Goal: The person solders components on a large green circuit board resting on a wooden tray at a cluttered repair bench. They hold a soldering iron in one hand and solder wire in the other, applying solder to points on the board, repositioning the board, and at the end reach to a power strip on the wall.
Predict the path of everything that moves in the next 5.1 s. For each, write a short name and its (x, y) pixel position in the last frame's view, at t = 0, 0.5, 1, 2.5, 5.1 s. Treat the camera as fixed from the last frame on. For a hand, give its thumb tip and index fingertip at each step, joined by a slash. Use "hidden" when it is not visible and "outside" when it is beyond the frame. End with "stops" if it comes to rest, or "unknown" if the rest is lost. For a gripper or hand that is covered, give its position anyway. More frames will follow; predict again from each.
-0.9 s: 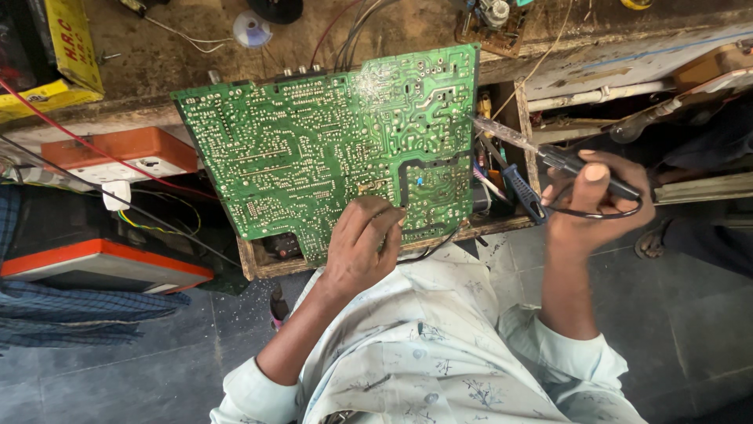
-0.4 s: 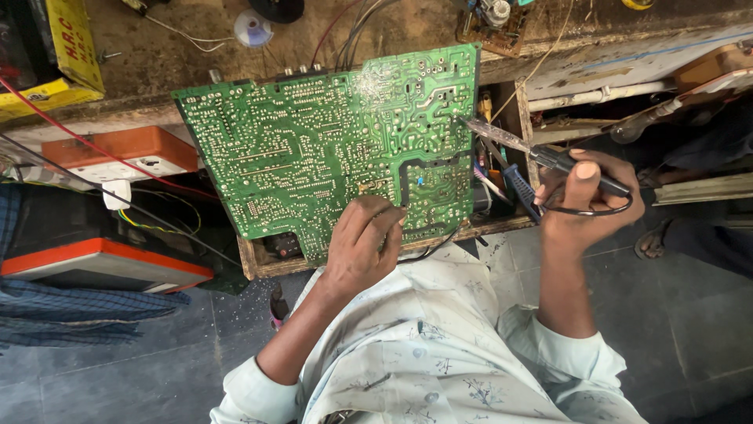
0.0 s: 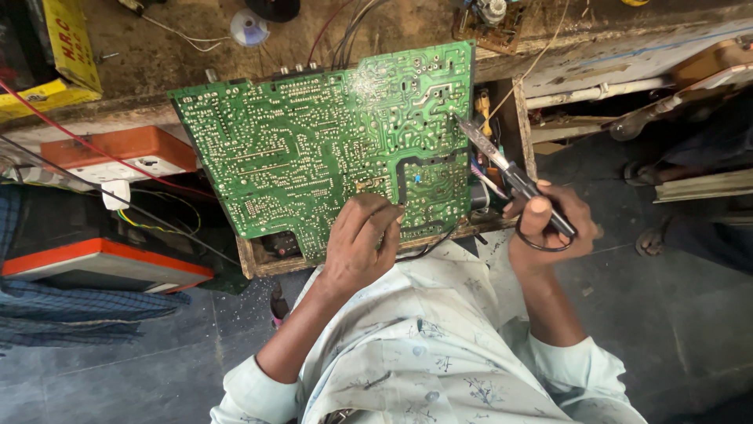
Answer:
left hand: (394, 220)/(398, 208) (395, 219)/(397, 207) (395, 219)/(397, 207) (394, 219)/(397, 207) (391, 256)/(394, 246)
right hand: (539, 207)/(547, 185) (553, 201)/(558, 182) (553, 195)/(555, 175) (561, 184)/(560, 170) (599, 207)/(590, 213)

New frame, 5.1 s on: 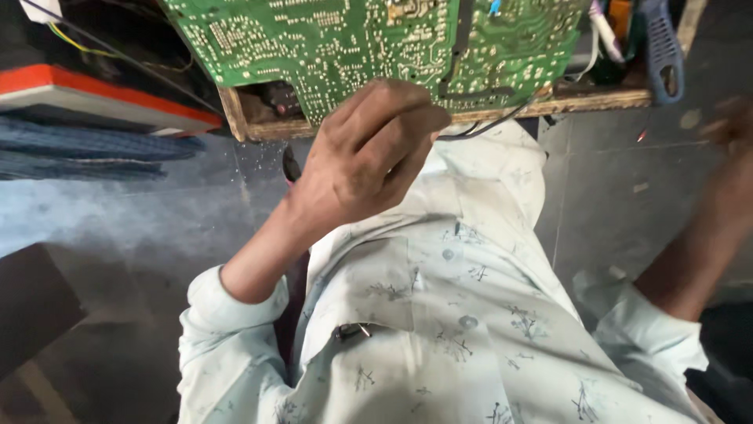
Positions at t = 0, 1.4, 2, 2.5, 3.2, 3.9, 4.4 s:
soldering iron with black handle and cord: hidden hidden hidden hidden (433, 189) (374, 199) (403, 188)
black multimeter test lead: (159, 73) (276, 227) outside outside stops
left hand: (424, 132)/(431, 121) (216, 275)/(201, 261) outside/(45, 254) (399, 253)/(397, 213) (260, 164)/(226, 120) outside (187, 13)/(188, 44)
right hand: (750, 90)/(725, 99) (383, 188)/(369, 157) (422, 225)/(403, 228) (409, 213)/(399, 216) (438, 208)/(458, 166) (382, 209)/(396, 201) (383, 184)/(383, 179)

